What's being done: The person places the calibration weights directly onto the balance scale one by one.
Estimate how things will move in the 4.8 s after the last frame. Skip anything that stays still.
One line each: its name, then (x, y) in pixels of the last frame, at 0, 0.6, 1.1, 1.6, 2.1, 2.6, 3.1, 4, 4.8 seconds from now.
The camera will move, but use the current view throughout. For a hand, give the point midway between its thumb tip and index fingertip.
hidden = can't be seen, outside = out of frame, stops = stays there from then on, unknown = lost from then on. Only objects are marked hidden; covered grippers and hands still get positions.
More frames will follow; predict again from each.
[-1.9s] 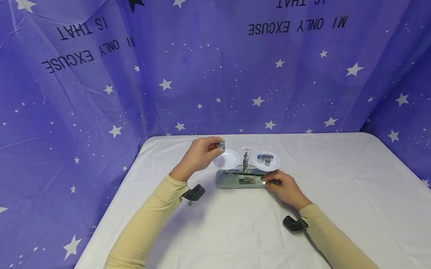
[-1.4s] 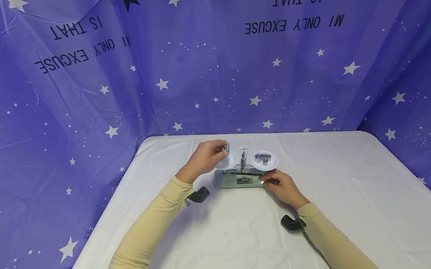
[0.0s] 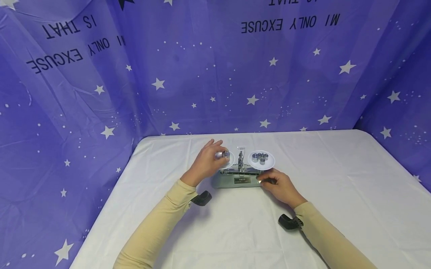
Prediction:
left hand: (226, 156) (225, 154) (206, 155) (186, 174) (180, 183) (182, 190) (184, 195) stops

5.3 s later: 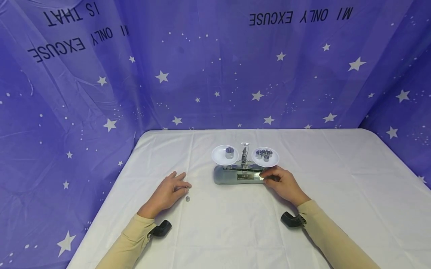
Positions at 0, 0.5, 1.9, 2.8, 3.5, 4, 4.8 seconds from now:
small steel calibration weight: (189, 188) (189, 184) (195, 178) (208, 154) (216, 145) (223, 152) (223, 152)
left hand: (186, 190) (186, 186) (195, 180) (208, 155) (217, 145) (222, 151) (221, 150)

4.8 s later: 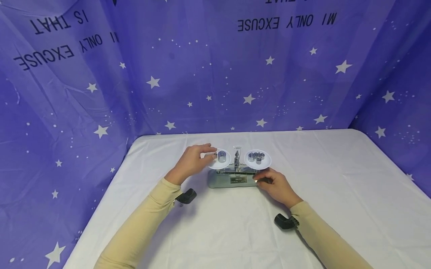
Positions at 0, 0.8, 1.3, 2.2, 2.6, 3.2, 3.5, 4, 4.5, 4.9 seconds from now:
left hand: (214, 153) (190, 178) (189, 208) (188, 211) (184, 206) stops

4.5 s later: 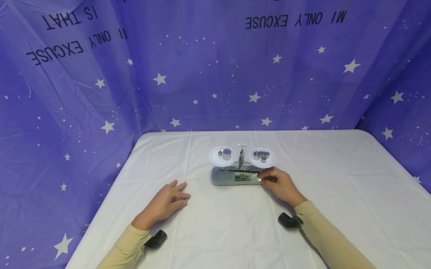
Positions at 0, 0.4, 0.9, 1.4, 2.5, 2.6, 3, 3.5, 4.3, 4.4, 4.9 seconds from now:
small steel calibration weight: (185, 199) (186, 199) (186, 197) (187, 187) (205, 161) (207, 161) (215, 158) (220, 157) (221, 160) stops
left hand: (186, 201) (187, 201) (186, 197) (188, 189) (205, 164) (207, 163) (215, 160) (219, 159) stops

